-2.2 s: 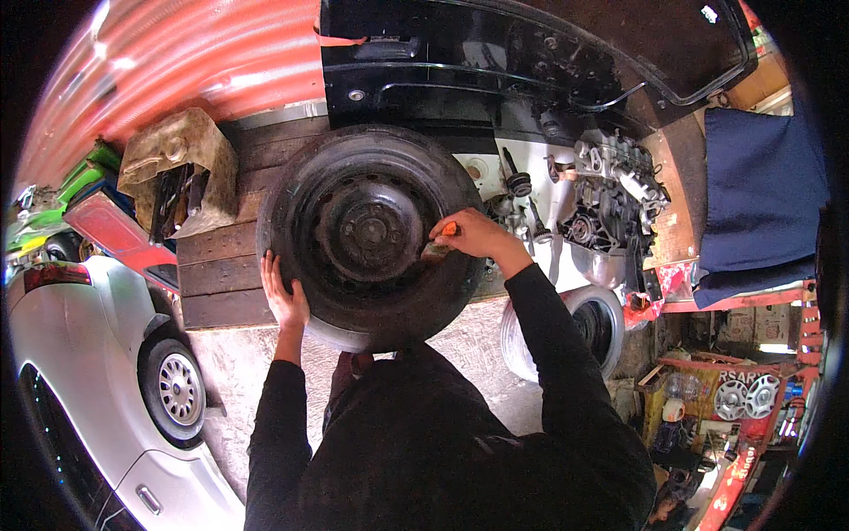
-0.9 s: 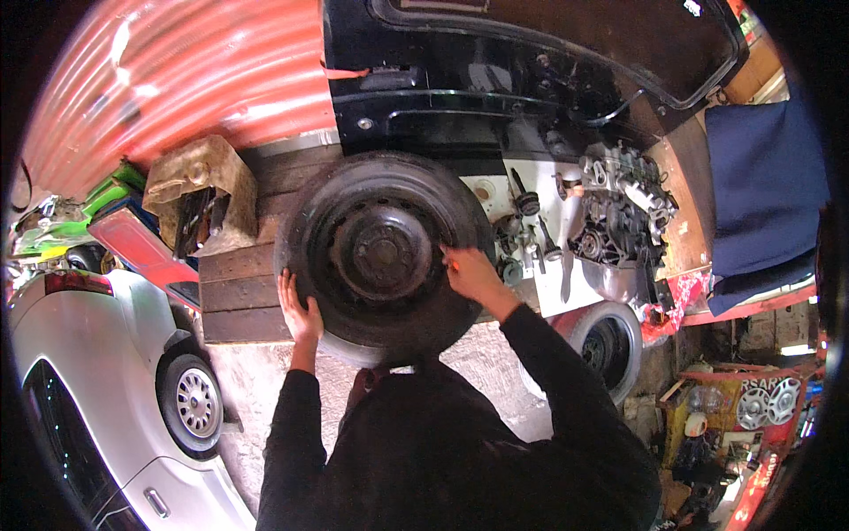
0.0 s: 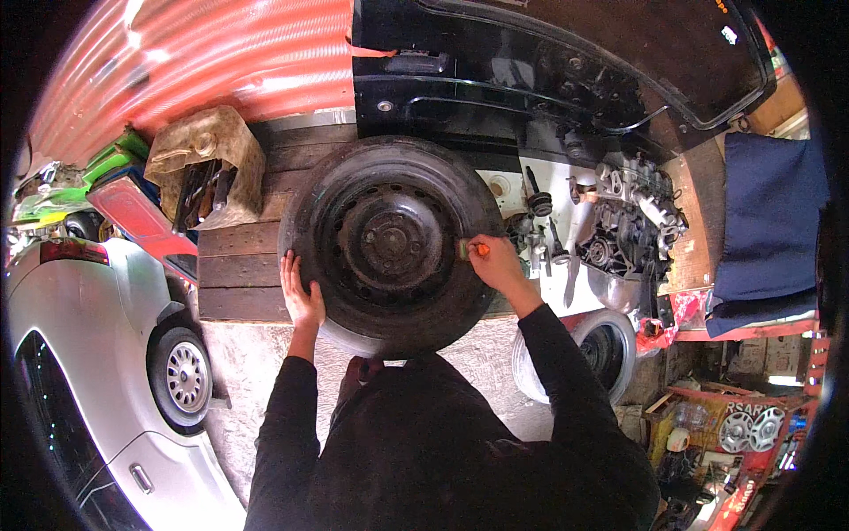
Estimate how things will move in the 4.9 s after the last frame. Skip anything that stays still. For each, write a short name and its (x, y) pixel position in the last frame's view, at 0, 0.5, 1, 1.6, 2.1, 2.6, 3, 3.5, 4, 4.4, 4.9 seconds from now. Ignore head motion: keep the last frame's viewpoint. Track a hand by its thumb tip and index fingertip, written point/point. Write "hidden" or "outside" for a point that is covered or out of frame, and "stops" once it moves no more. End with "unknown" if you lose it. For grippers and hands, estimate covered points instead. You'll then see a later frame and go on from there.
small orange-handled brush: (471, 248) (471, 254) (469, 246) (475, 249) (467, 258) (471, 257) (477, 238) (358, 200) (341, 230) (349, 260) (344, 257)
right hand: (469, 246)/(470, 243) (468, 251)/(470, 250) (463, 245)/(465, 243) (471, 248)/(472, 245) (464, 255)/(464, 254) (470, 250)/(469, 248) (474, 232)/(475, 228) (350, 196)/(352, 195) (335, 229)/(335, 229) (344, 258)/(344, 257) (343, 260)/(341, 257)

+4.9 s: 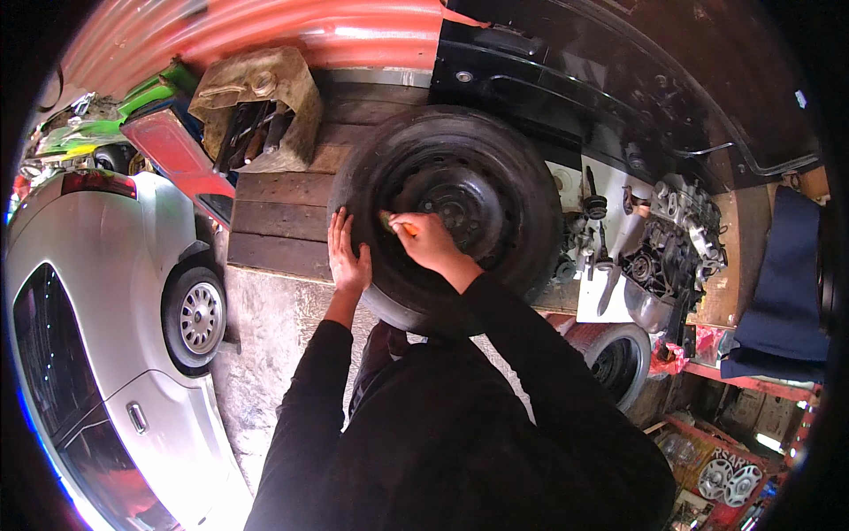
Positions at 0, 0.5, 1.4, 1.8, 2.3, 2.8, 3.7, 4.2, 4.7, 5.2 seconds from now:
small orange-handled brush: (397, 224) (398, 241) (418, 267) (459, 279) (459, 201) (436, 143) (469, 144) (407, 159) (445, 142) (489, 155)
right hand: (395, 227)/(392, 223) (395, 244)/(395, 242) (408, 273)/(407, 268) (462, 288)/(455, 285) (463, 206)/(456, 200) (435, 147)/(427, 146) (468, 144)/(464, 141) (409, 161)/(402, 161) (446, 145)/(440, 143) (490, 155)/(488, 154)

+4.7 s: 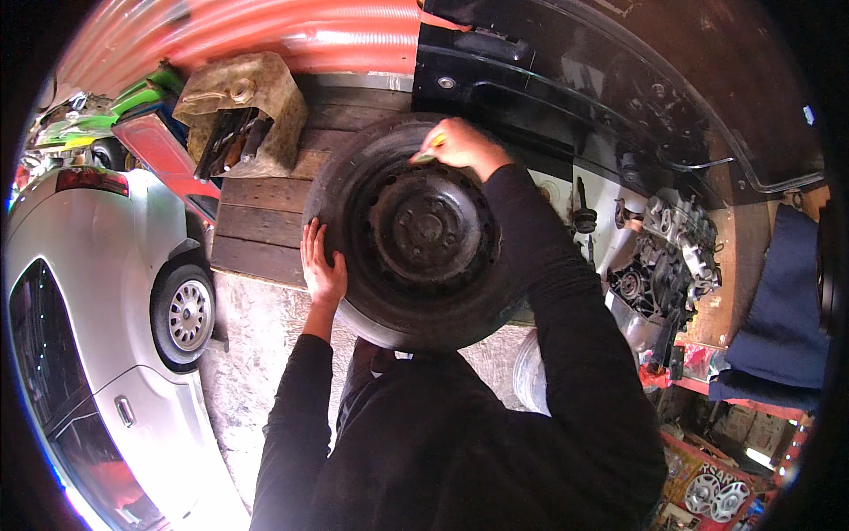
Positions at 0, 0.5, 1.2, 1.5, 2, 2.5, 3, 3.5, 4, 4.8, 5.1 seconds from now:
small orange-handled brush: (428, 150) (472, 165) (503, 205) (506, 251) (514, 248) (504, 232) (419, 277) (433, 280) (449, 285) (480, 270) (495, 228)
right hand: (429, 153)/(423, 151) (474, 165)/(472, 163) (500, 204)/(505, 206) (504, 243)/(508, 243) (512, 243)/(515, 244) (497, 235)/(501, 230) (426, 284)/(422, 272) (432, 280)/(431, 271) (449, 291)/(447, 285) (482, 264)/(479, 260) (497, 229)/(496, 225)

